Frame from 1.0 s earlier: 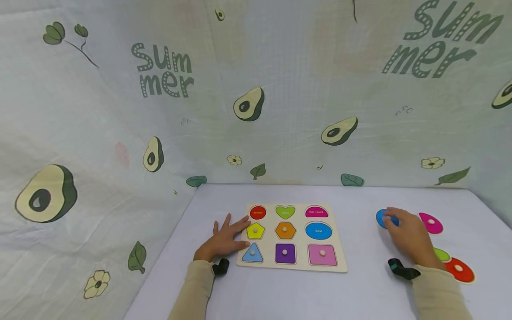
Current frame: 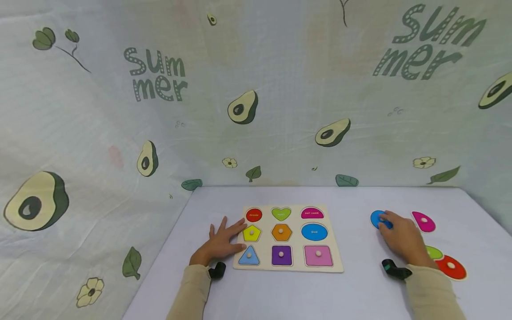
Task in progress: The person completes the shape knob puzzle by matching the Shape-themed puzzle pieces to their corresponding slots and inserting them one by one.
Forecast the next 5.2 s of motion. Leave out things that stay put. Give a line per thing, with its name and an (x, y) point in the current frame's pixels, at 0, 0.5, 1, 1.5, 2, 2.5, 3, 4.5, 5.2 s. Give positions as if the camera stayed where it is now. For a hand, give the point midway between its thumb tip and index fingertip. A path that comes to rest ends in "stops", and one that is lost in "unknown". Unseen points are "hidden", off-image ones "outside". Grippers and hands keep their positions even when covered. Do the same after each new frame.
blue oval puzzle piece: (381, 220) (381, 222) (379, 220) (380, 217) (377, 218) (373, 219) (364, 220) (339, 223) (328, 229)
right hand: (387, 222) (389, 224) (388, 222) (386, 217) (383, 218) (379, 218) (371, 220) (346, 222) (332, 231)

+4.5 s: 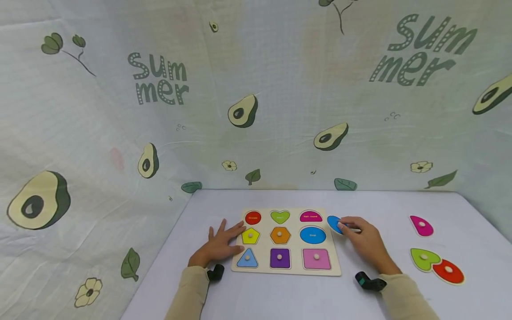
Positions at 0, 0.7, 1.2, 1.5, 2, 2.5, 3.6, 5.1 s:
blue oval puzzle piece: (338, 226) (327, 231) (327, 232) (328, 233) (325, 232) (319, 232) (312, 233) (312, 234)
right hand: (344, 225) (331, 233) (332, 234) (332, 234) (329, 233) (322, 232) (315, 236) (315, 236)

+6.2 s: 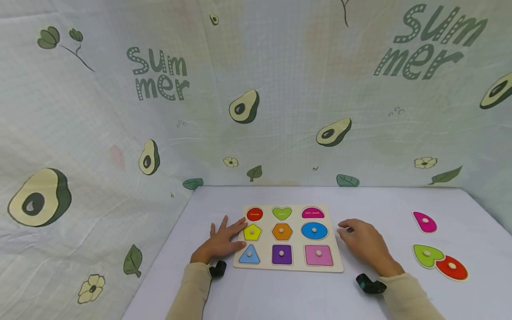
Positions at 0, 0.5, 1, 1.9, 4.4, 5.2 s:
red circle puzzle piece: (452, 268) (452, 268) (452, 268) (452, 268) hidden (432, 236)
right hand: (343, 233) (362, 234) (400, 237) (451, 253) unknown

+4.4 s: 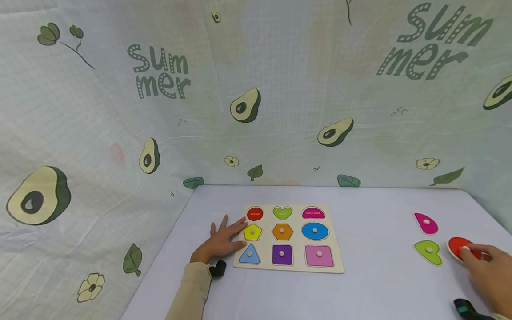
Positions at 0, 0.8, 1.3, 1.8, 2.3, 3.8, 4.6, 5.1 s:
red circle puzzle piece: hidden (434, 237) (396, 231) (374, 223) (352, 219) (323, 212) (296, 212) (277, 211)

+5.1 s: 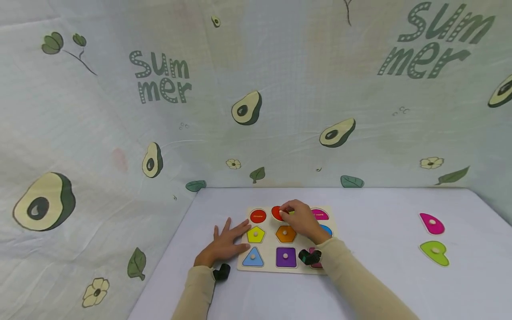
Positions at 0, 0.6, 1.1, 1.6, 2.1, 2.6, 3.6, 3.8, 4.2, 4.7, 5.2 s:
red circle puzzle piece: (280, 213) (268, 213) (263, 214) (260, 216) stops
right hand: (282, 215) (268, 214) (264, 216) (262, 218) (259, 216) (258, 214) (261, 214) (265, 211) (273, 212) (289, 216) (308, 218)

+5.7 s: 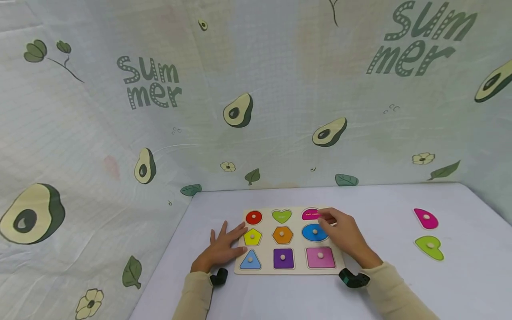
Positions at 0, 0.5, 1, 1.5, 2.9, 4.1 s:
green heart puzzle piece: (430, 247) (430, 247) (430, 247) hidden (430, 247) (410, 235)
right hand: (322, 219) (347, 219) (371, 224) (395, 229) (439, 248) (418, 236)

